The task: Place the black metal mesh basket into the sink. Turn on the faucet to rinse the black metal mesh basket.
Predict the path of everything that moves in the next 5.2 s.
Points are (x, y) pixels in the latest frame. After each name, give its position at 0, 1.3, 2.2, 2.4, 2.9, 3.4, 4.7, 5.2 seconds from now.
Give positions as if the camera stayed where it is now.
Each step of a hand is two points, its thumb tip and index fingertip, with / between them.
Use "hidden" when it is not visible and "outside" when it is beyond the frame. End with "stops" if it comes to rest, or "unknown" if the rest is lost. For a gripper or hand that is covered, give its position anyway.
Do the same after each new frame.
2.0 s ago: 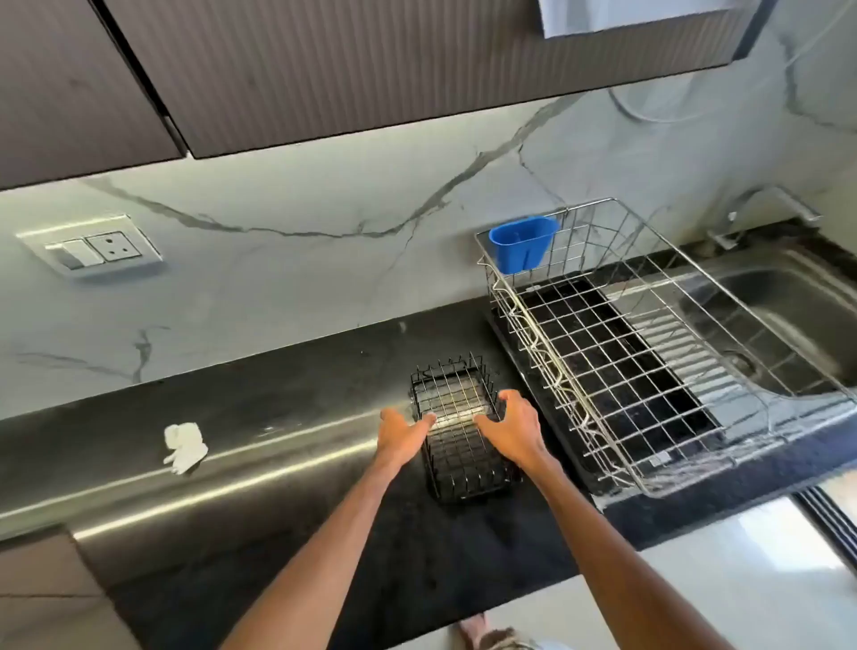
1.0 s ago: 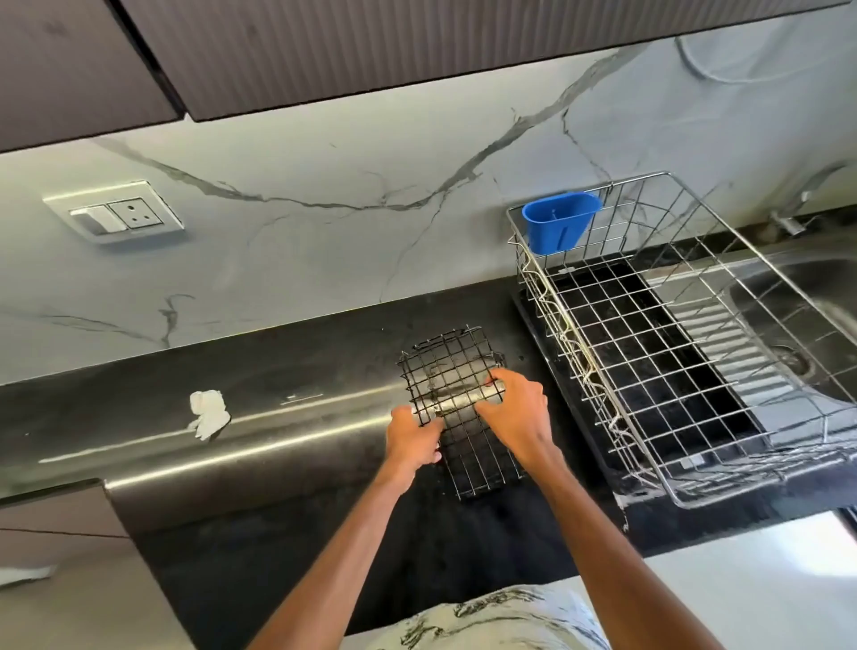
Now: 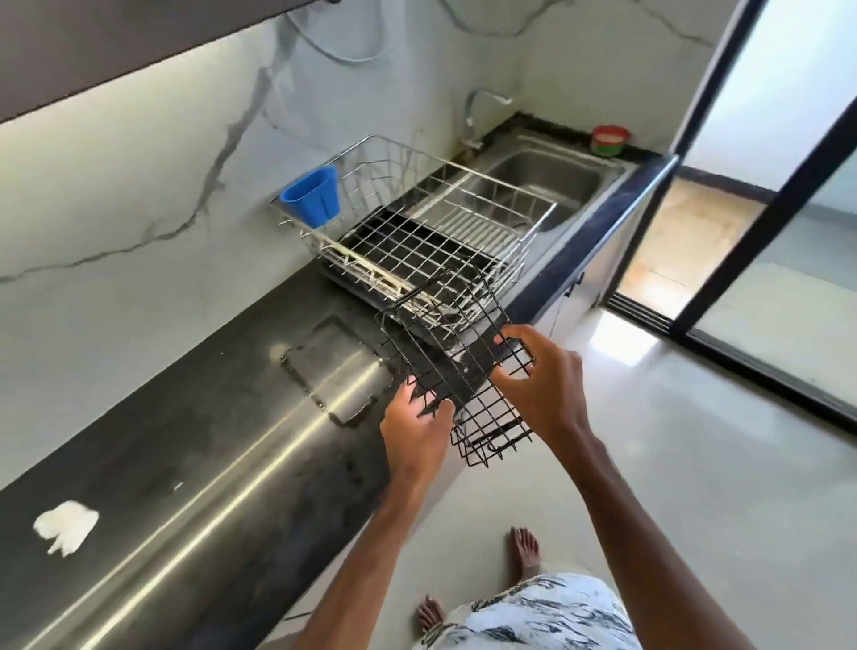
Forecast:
black wire mesh basket: (458, 365) (619, 132) (581, 82) (562, 94) (548, 127) (539, 138) (540, 147) (534, 146)
chrome faucet handle: (471, 143) (471, 143) (471, 143) (471, 143) (471, 143) (471, 143) (479, 137) (489, 112)
left hand: (447, 405)/(408, 379) (609, 163)/(570, 166) (571, 108)/(540, 112) (562, 121)/(535, 122) (550, 144)/(524, 147) (498, 140)/(500, 152) (479, 165)/(475, 149) (496, 141)/(505, 149)
right hand: (495, 370)/(503, 330) (644, 134)/(649, 104) (594, 82)/(587, 73) (578, 98)/(572, 88) (559, 127)/(553, 122) (548, 137)/(543, 132) (549, 147)/(543, 139) (547, 145)/(538, 143)

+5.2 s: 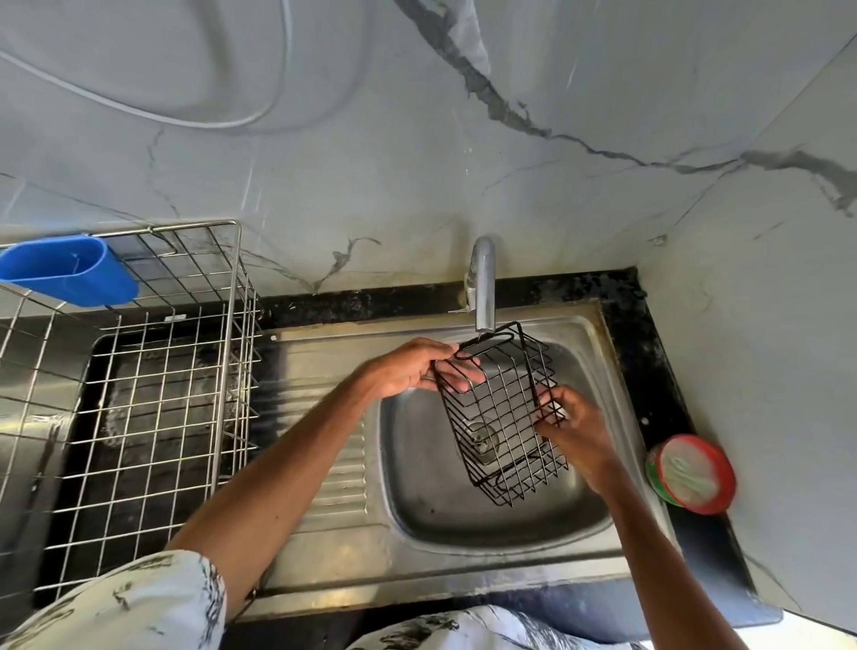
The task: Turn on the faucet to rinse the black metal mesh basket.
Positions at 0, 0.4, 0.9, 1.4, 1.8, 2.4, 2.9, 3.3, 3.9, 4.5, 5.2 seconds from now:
black wire mesh basket: (501, 413) (479, 396) (470, 408) (470, 389) (467, 387) (465, 410) (462, 387) (457, 387) (452, 378) (460, 381) (452, 373)
left hand: (457, 350)/(472, 366) (474, 368)/(489, 378) (459, 351)/(490, 365) (455, 352)/(482, 357) (459, 353)/(478, 363) (475, 389)/(483, 390) (466, 376)/(477, 366) (461, 383)/(473, 372) (455, 360)/(465, 350) (467, 342)/(481, 341) (456, 340)/(463, 335)
right hand: (524, 429)/(539, 395) (548, 366)/(555, 349) (491, 332)/(472, 330) (503, 345)/(490, 341) (485, 364)/(467, 359) (455, 357)/(467, 335) (464, 329)/(478, 319) (465, 333)/(481, 318) (465, 363)/(476, 333) (430, 399)/(464, 345) (448, 397)/(462, 349)

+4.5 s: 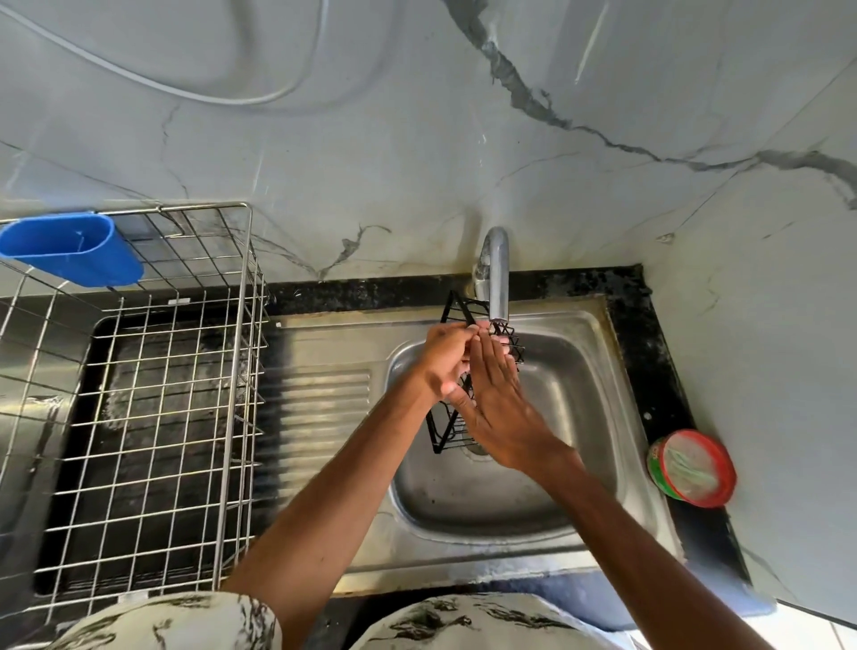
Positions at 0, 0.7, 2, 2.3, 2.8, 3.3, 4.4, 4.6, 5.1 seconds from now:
black wire mesh basket: (470, 371) (462, 363) (470, 373) (473, 366) (487, 367) (486, 371) (489, 386) (482, 378) (479, 372)
left hand: (477, 332)/(492, 331) (467, 331)/(474, 325) (457, 360)/(473, 350) (450, 350)/(451, 362) (489, 353)/(456, 362) (476, 348)/(449, 364) (480, 357)/(447, 368) (470, 351)/(439, 370) (464, 344)/(434, 366)
right hand: (445, 387)/(477, 335) (460, 386)/(474, 339) (475, 333)/(477, 325) (474, 324)/(485, 318) (469, 333)/(484, 327) (480, 342)/(486, 342) (481, 344)/(477, 314) (496, 353)/(497, 324) (496, 350)/(493, 321)

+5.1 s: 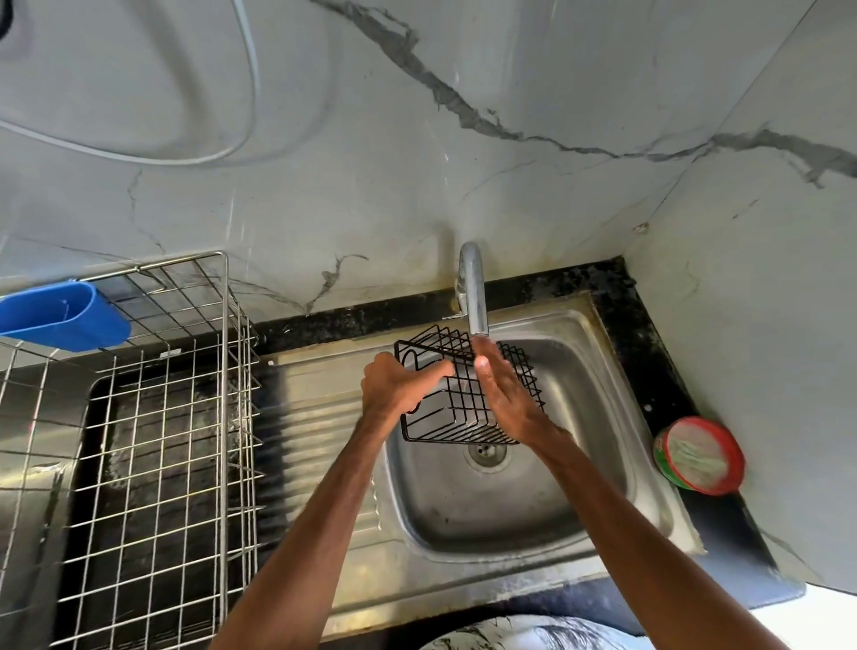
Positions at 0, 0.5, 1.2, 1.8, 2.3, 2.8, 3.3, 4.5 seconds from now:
black wire mesh basket: (469, 387) (469, 375) (473, 379) (450, 389) (460, 377) (504, 354) (503, 354) (449, 371)
left hand: (450, 361)/(423, 387) (433, 359)/(407, 384) (441, 363)/(408, 383) (425, 380)/(399, 403) (421, 364)/(402, 392) (461, 340)/(443, 355) (454, 351)/(446, 349) (416, 339)/(394, 362)
right hand: (482, 363)/(477, 334) (455, 363)/(453, 330) (475, 332)/(464, 322) (482, 355)/(497, 325) (427, 369)/(426, 329) (446, 363)/(464, 329) (426, 391)/(466, 332) (467, 369)/(473, 342)

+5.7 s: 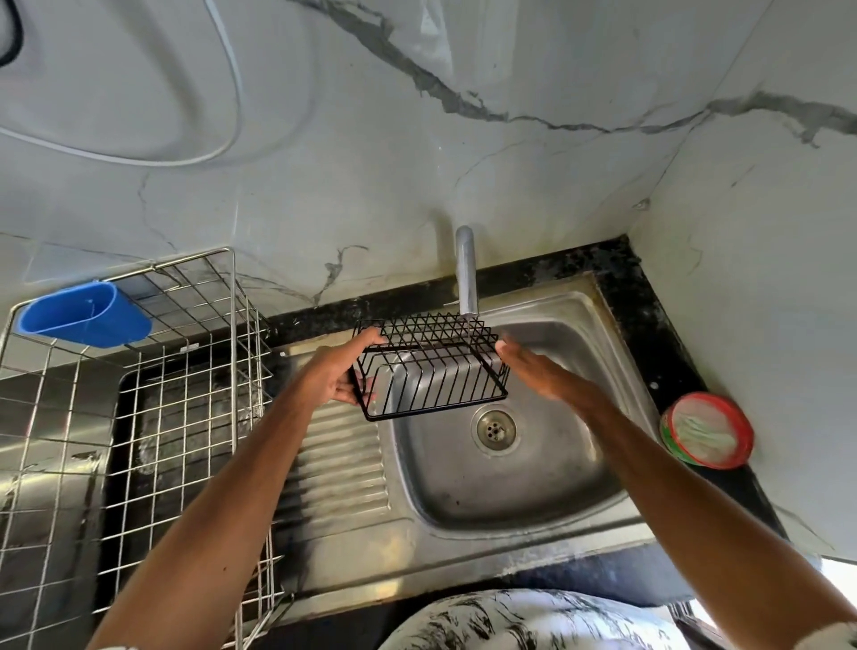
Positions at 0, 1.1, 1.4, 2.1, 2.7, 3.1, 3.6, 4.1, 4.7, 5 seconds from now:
black wire mesh basket: (430, 365) (434, 362) (433, 372) (476, 357) (465, 359) (488, 349) (465, 376) (466, 362) (438, 361) (441, 362)
left hand: (386, 340)/(372, 354) (379, 358)/(376, 365) (382, 393)/(374, 360) (416, 334)/(401, 346) (429, 368)/(414, 361) (456, 334)/(428, 334) (457, 351)/(419, 338) (450, 342)/(419, 337) (421, 345)/(391, 348) (415, 349)/(392, 350)
right hand: (495, 341)/(497, 343) (482, 314)/(482, 329) (484, 381)/(485, 351) (523, 379)/(537, 332) (463, 356)/(475, 311) (463, 352)/(466, 314) (459, 357)/(462, 322) (474, 350)/(479, 317) (469, 334)/(474, 317) (449, 354)/(448, 321)

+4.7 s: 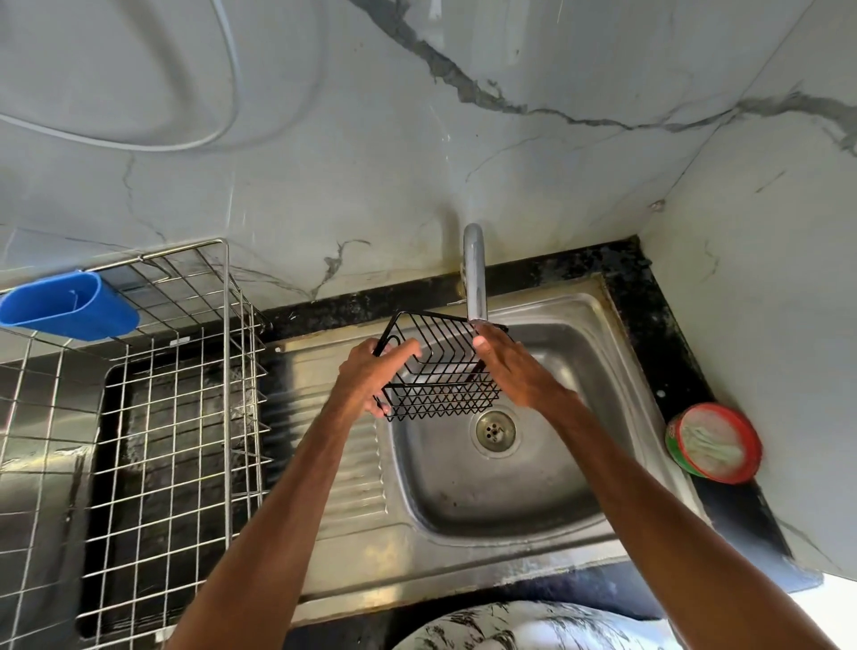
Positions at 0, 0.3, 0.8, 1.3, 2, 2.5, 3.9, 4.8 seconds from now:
black wire mesh basket: (442, 366) (445, 367) (447, 369) (447, 369) (482, 347) (473, 357) (458, 358) (484, 365)
left hand: (425, 349)/(393, 350) (419, 354)/(393, 352) (415, 359)/(394, 350) (410, 360)/(390, 352) (455, 306)/(423, 331) (447, 328)/(416, 348) (398, 351)/(389, 365) (487, 343)/(454, 350)
right hand: (475, 339)/(480, 319) (455, 360)/(454, 324) (465, 353)/(462, 320) (454, 358)/(460, 319) (441, 345)/(455, 303) (447, 369)/(472, 324) (512, 310)/(515, 323) (466, 358)/(487, 339)

